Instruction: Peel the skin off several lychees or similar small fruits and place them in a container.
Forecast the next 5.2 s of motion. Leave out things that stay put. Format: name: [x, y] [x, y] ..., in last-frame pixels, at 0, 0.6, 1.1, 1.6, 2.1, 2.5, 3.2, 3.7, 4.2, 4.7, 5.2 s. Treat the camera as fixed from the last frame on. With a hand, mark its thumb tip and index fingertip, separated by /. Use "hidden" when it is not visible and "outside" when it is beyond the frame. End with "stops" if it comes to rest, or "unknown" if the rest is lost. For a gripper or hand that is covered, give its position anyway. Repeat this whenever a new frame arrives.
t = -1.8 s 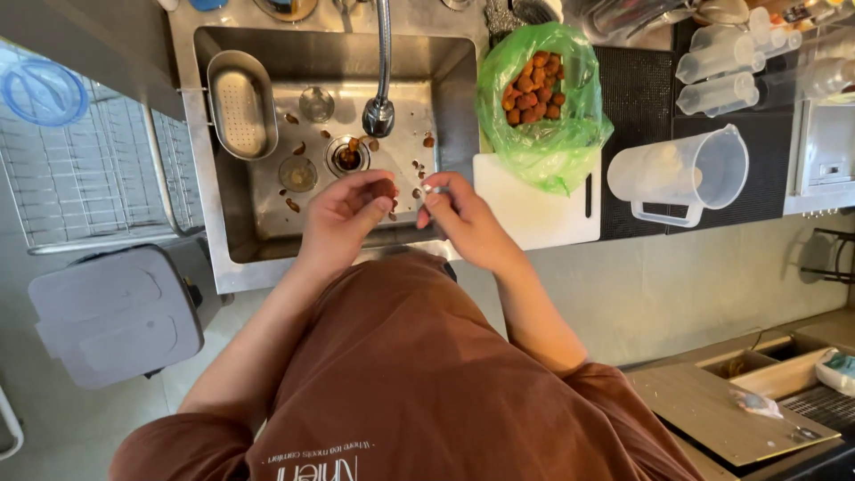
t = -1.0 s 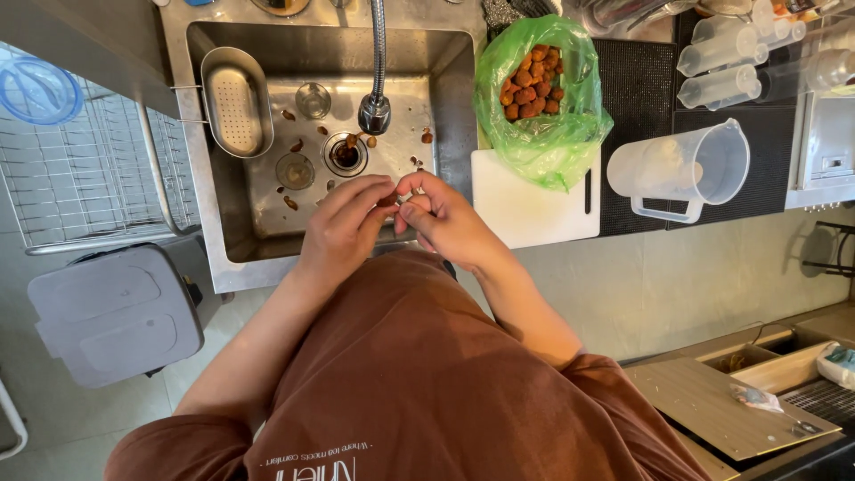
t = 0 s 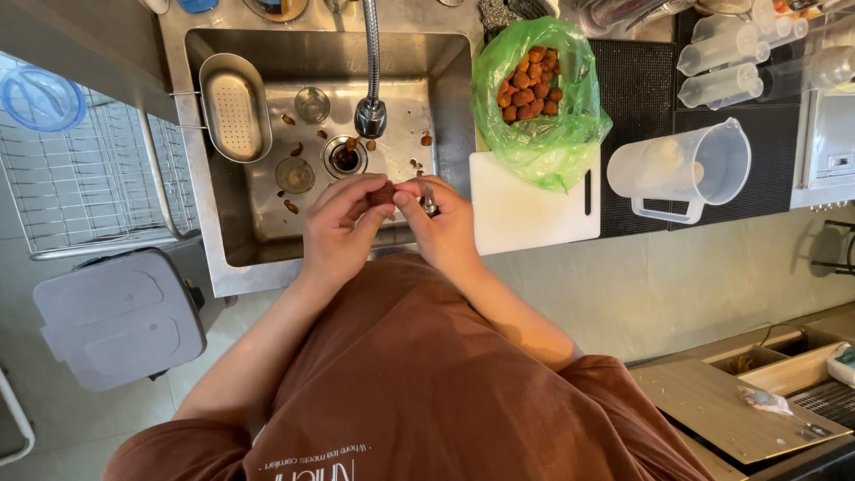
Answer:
lychee: [382, 195] [396, 201] [379, 177] [389, 191] [393, 188] [387, 180] [364, 172] [392, 191] [391, 199] [389, 196] [380, 180]
slim metal pitting tool: [427, 204] [425, 199] [422, 202] [419, 205] hidden hidden [440, 188] [425, 196] [452, 183] [436, 204] [461, 190]
left hand: [384, 206]/[383, 179] [395, 213]/[392, 188] [365, 186]/[373, 158] [375, 189]/[387, 172] [384, 196]/[387, 175] [380, 192]/[381, 165] [367, 186]/[355, 153] [393, 202]/[387, 180] [389, 212]/[393, 183] [394, 205]/[387, 183] [385, 204]/[386, 171]
right hand: [396, 198]/[398, 191] [414, 199]/[416, 195] [438, 182]/[448, 173] [406, 198]/[401, 177] [413, 183]/[406, 167] [414, 193]/[403, 164] [407, 177]/[409, 165] [402, 182]/[398, 180] [440, 160]/[440, 156] [407, 193]/[402, 193] [436, 178]/[455, 151]

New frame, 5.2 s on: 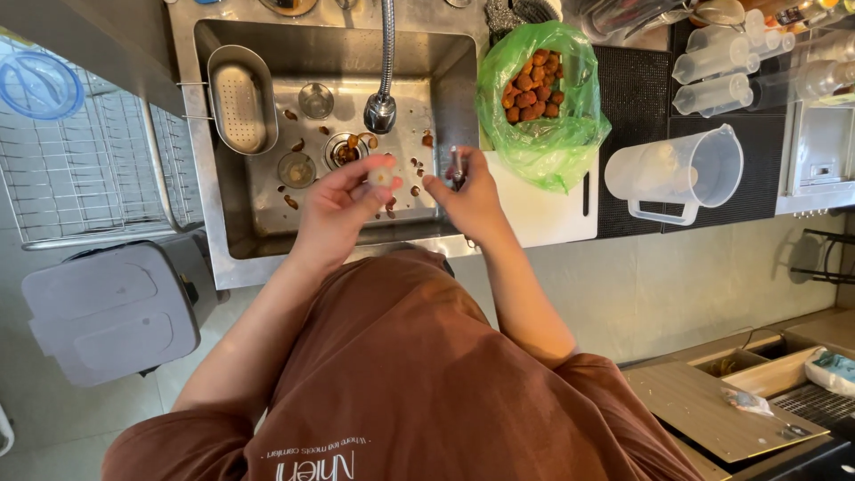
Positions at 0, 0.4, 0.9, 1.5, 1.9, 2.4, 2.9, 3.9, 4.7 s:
lychee: [381, 175] [381, 171] [386, 176] [390, 180] [388, 187] [393, 184] [393, 190] [395, 196] [398, 203]
slim metal pitting tool: [461, 187] [441, 235] [423, 237] [419, 237] [420, 241] [424, 229] [429, 216] hidden hidden
left hand: [385, 199]/[387, 166] [372, 174]/[375, 152] [370, 172]/[385, 158] [377, 177]/[396, 165] [359, 176]/[387, 169] [388, 201]/[386, 170] [369, 187]/[381, 160] [383, 195]/[390, 180] [392, 209]/[399, 191]
right hand: [436, 174]/[455, 148] [426, 195]/[415, 196] [397, 196]/[386, 215] [400, 194]/[392, 216] [399, 197]/[394, 222] [403, 201]/[405, 222] [399, 207]/[399, 217] [401, 209]/[412, 231] [409, 215]/[415, 233]

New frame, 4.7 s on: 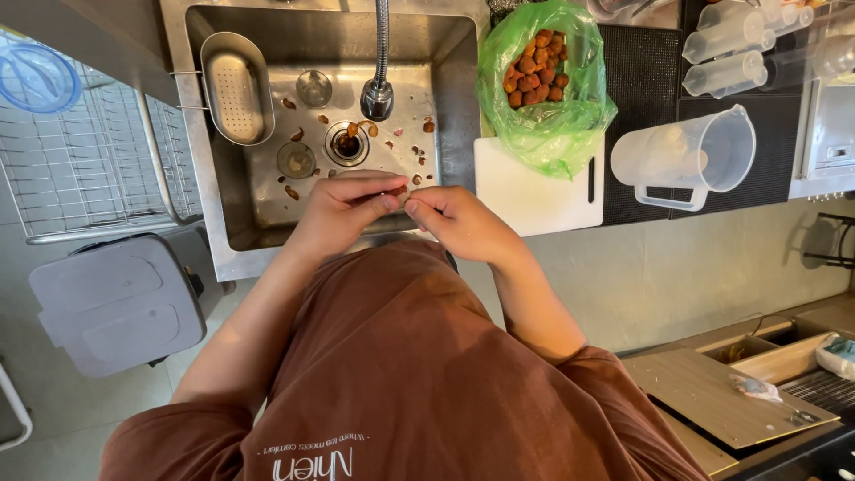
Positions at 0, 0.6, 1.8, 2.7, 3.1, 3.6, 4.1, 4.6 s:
lychee: [398, 194] [399, 197] [397, 191] [395, 186] [388, 178] [383, 179] [380, 177] [379, 173]
slim metal pitting tool: hidden hidden [408, 199] [438, 227] [436, 238] [419, 214] stops
left hand: [391, 200]/[399, 182] [393, 207]/[403, 187] [389, 191]/[400, 176] [381, 188]/[397, 168] [375, 176]/[387, 154] [370, 171]/[386, 156] stops
right hand: [409, 206]/[416, 224] [409, 211]/[413, 226] [410, 205]/[402, 194] [414, 220]/[408, 203] [411, 214]/[405, 205] [399, 211]/[397, 181] [398, 211]/[395, 178] [397, 201]/[383, 180]

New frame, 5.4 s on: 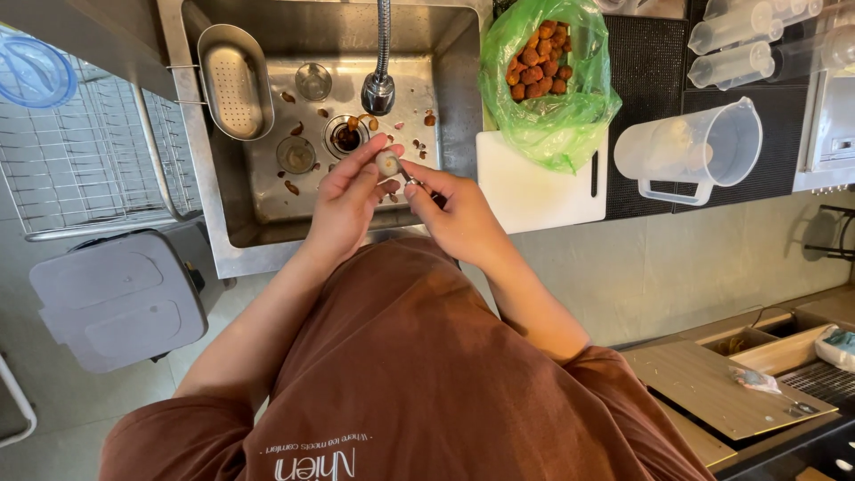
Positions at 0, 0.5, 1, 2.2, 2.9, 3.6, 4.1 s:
slim metal pitting tool: [432, 196] [425, 201] [421, 202] [417, 210] [409, 197] [404, 198] [409, 203]
right hand: [408, 191]/[401, 164] [403, 197]/[398, 167] [398, 194]/[398, 160] [398, 186]/[387, 158] [387, 195]/[385, 158] [383, 191]/[384, 165] [383, 188]/[377, 167]

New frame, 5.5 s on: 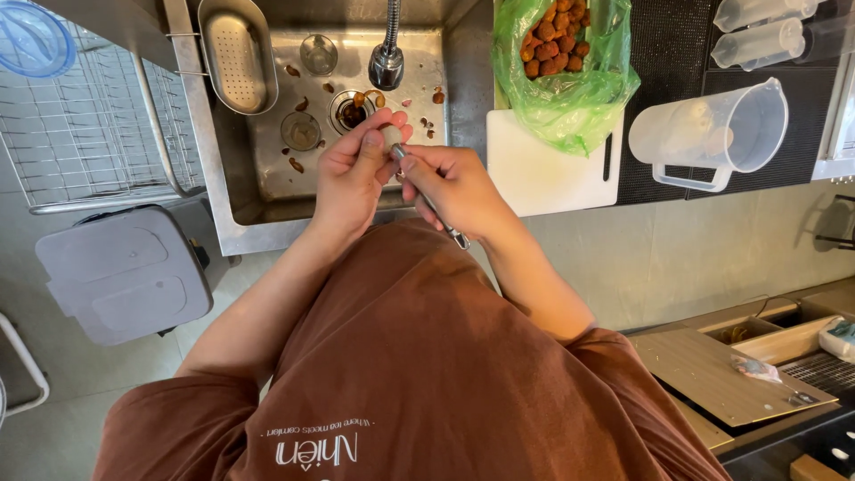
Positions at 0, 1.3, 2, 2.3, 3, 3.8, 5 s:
slim metal pitting tool: [433, 204] [429, 187] [428, 199] [419, 182] [423, 183] [409, 184] [411, 181]
right hand: [407, 161]/[388, 162] [399, 167]/[395, 147] [406, 157]/[391, 170] [396, 176]/[396, 151] [400, 168]/[388, 154] [387, 168]/[383, 147] [394, 167]/[395, 145]

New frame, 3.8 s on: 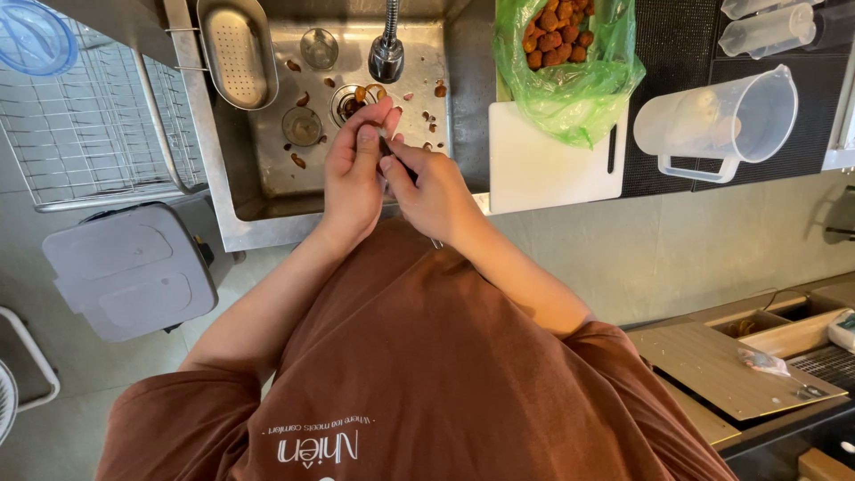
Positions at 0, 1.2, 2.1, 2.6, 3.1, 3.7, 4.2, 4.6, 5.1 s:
slim metal pitting tool: [409, 179] [411, 175] [429, 194] [425, 193] [416, 179] [417, 178] [430, 188] [432, 186] [424, 177]
right hand: [386, 163]/[382, 142] [393, 161]/[394, 139] [409, 151]/[403, 184] [406, 158]/[384, 147] [396, 168]/[387, 148] [392, 165]/[392, 140] [406, 165]/[384, 156] [409, 166]/[386, 155] [398, 164]/[382, 165]

